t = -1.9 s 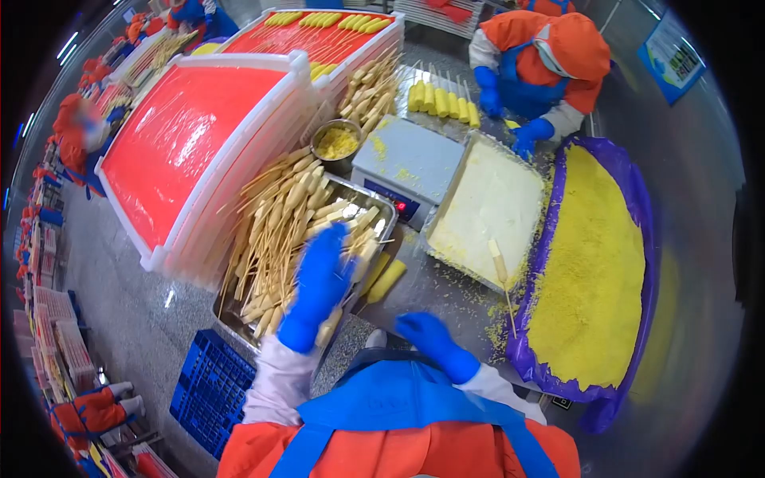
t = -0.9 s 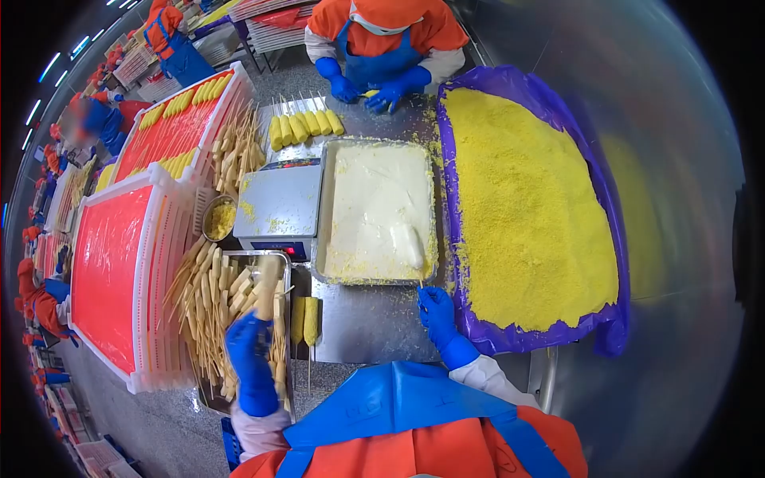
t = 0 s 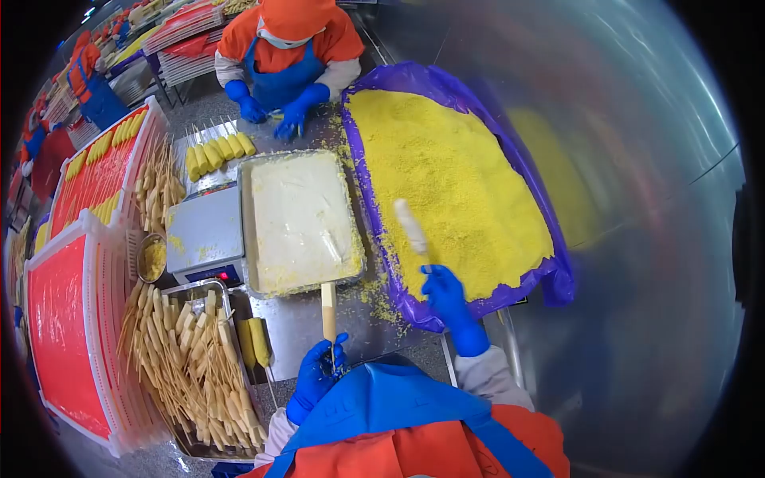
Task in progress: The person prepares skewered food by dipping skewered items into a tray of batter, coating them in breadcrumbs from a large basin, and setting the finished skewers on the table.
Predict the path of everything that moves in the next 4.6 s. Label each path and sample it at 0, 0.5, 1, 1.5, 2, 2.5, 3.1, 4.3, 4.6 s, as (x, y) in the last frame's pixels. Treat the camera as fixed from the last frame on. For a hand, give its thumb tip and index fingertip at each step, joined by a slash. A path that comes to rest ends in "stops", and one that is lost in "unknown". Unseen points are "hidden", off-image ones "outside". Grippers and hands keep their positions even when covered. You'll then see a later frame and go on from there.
skewered food stick: (410, 226) (482, 267) (482, 267) (480, 267) (474, 256) hidden hidden hidden hidden
skewered food stick: (329, 308) (342, 237) (296, 255) (315, 260) stops
left hand: (325, 340)/(344, 336) (361, 273)/(360, 265) (184, 276)/(180, 263) (275, 218)/(268, 195) (461, 259)/(466, 247) (505, 247)/(505, 237) (504, 277)/(512, 256) (508, 272)/(518, 250) (511, 277)/(520, 250)
right hand: (428, 277)/(423, 271) (454, 279)/(450, 269) (345, 318)/(337, 322) (494, 278)/(496, 266) (512, 269)/(512, 269) (504, 273)/(504, 275) (505, 276)/(506, 277) stops

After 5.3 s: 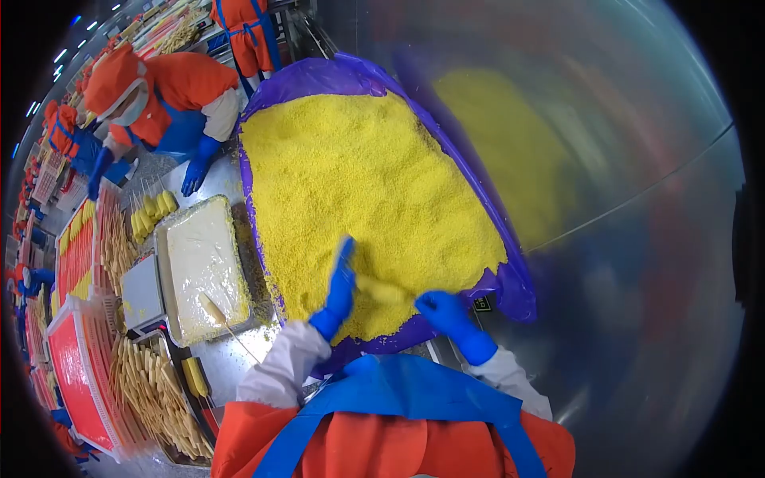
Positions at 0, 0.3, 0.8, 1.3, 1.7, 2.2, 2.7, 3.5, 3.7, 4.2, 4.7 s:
skewered food stick: (381, 290) (400, 298) (395, 302) (390, 305) (360, 277) (235, 296) (142, 301) (134, 298) (138, 306) (201, 354) (214, 341)
left hand: (363, 278)/(357, 248) (399, 290)/(404, 260) (414, 313)/(423, 277) (401, 258)/(400, 221) (301, 235)/(317, 216) (209, 299)/(247, 270) (251, 316)/(263, 306) (215, 323)/(235, 332) (173, 344)/(192, 335) (192, 338)/(205, 321) (198, 336)/(228, 318)
right hand: (417, 300)/(423, 297) (417, 307)/(420, 306) (420, 312)/(423, 309) (418, 310)/(423, 308) (396, 291)/(399, 289) (280, 325)/(283, 319) (169, 306)/(168, 296) (169, 292)/(161, 269) (164, 312)/(167, 301) (232, 362)/(231, 344) (269, 369)/(269, 364)

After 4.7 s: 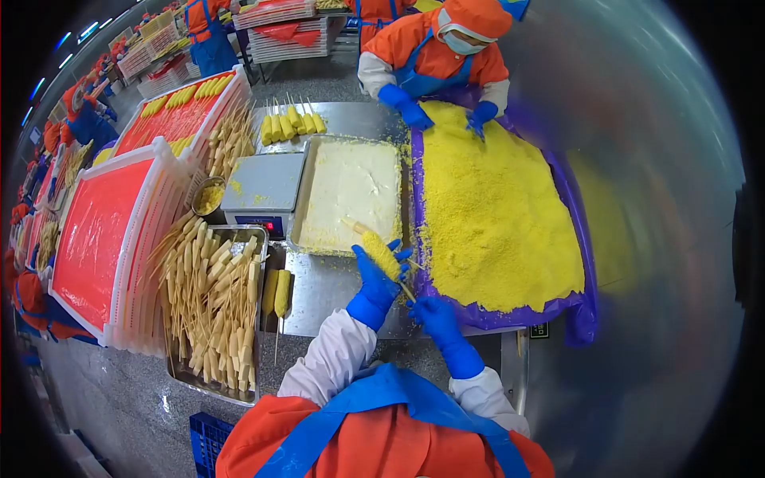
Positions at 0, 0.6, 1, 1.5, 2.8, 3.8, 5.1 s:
skewered food stick: (379, 253) (386, 300) (371, 305) (351, 311) (349, 307) (365, 306) (321, 281)
left hand: (354, 243)/(398, 240) (390, 271)/(377, 238) (389, 317)/(402, 288) (362, 338)/(370, 308) (373, 333)/(384, 302) (382, 305)/(395, 277) (288, 276)/(330, 265)
right hand: (416, 301)/(413, 298) (407, 325)/(407, 319) (409, 330)/(399, 315) (400, 336)/(390, 323) (396, 331)/(384, 317) (388, 323)/(387, 320) (351, 315)/(351, 314)

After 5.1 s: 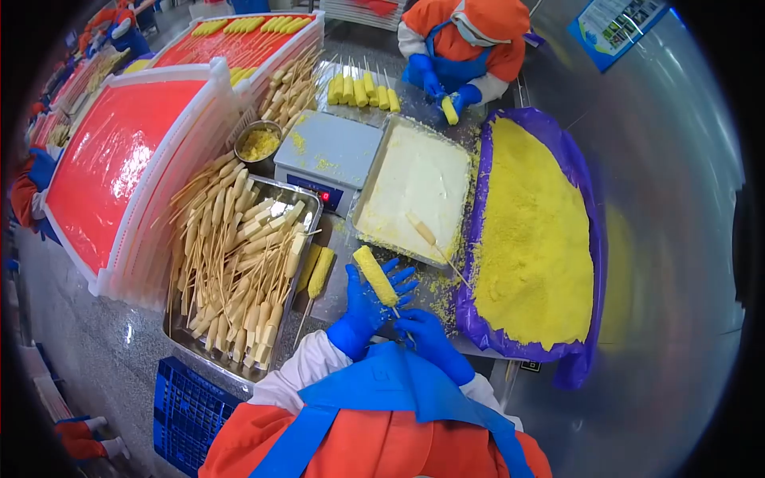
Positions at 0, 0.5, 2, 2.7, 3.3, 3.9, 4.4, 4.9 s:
skewered food stick: (375, 275) (387, 278) (333, 277) stops
skewered food stick: (422, 228) (422, 228) (423, 224) (434, 224) (455, 209) (523, 276) (533, 323) (527, 316)
left hand: (347, 264)/(393, 263) (362, 277)/(400, 267) (225, 212)/(217, 216) (410, 264)/(417, 269) (413, 305)/(407, 304) (414, 305)/(409, 303) (448, 297)/(448, 284) (553, 295)/(557, 280)
right hand: (404, 321)/(402, 318) (417, 325)/(415, 318) (459, 267)/(460, 264) (450, 266)/(446, 268) (466, 248)/(464, 253) (542, 307)/(541, 308) (559, 339)/(560, 338) (553, 335)/(552, 336)

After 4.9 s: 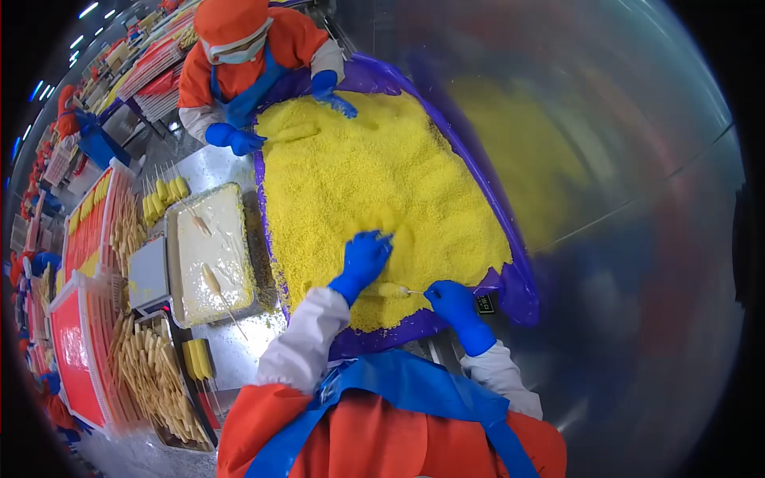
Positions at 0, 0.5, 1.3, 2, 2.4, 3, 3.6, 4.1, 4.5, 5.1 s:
skewered food stick: (385, 290) (392, 286) (396, 290) (399, 293) (398, 296) (397, 300) (242, 272) (149, 276) (141, 273) (141, 271)
left hand: (390, 252)/(389, 230) (393, 283)/(399, 254) (407, 311)/(425, 286) (402, 284)/(407, 254) (416, 288)/(423, 253) (407, 263)/(407, 227) (217, 278)/(245, 253) (222, 313)/(232, 300) (175, 287)/(194, 283) (172, 285)/(178, 278)
right hand: (428, 294)/(433, 293) (421, 294)/(427, 292) (424, 307)/(425, 304) (423, 303)/(427, 303) (425, 299)/(429, 297) (425, 302)/(429, 299) (279, 304)/(280, 297) (174, 288)/(175, 278) (271, 316)/(274, 293) (237, 319)/(244, 309)

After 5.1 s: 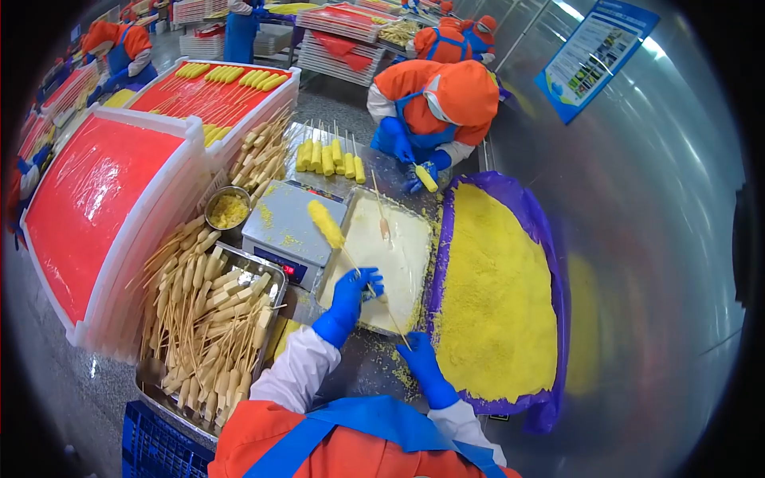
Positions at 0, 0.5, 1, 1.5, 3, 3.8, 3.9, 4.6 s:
skewered food stick: (325, 223) (370, 280) (377, 289) (500, 379) (433, 341) (388, 391) (386, 392) (371, 394)
skewered food stick: (378, 290) (408, 274) (408, 266) (403, 272) stops
left hand: (366, 273)/(374, 271) (386, 339)/(393, 336) (397, 351)/(405, 347) (474, 373)/(476, 372) (406, 324)/(437, 333) (394, 401)/(419, 380) (399, 393)/(422, 370) (339, 419)/(347, 395)
right hand: (403, 344)/(410, 338) (442, 341)/(440, 338) (424, 330)/(423, 328) (514, 400)/(513, 399) (427, 387)/(426, 384) (397, 403)/(394, 393) (400, 401)/(397, 391) (401, 413)/(395, 407)

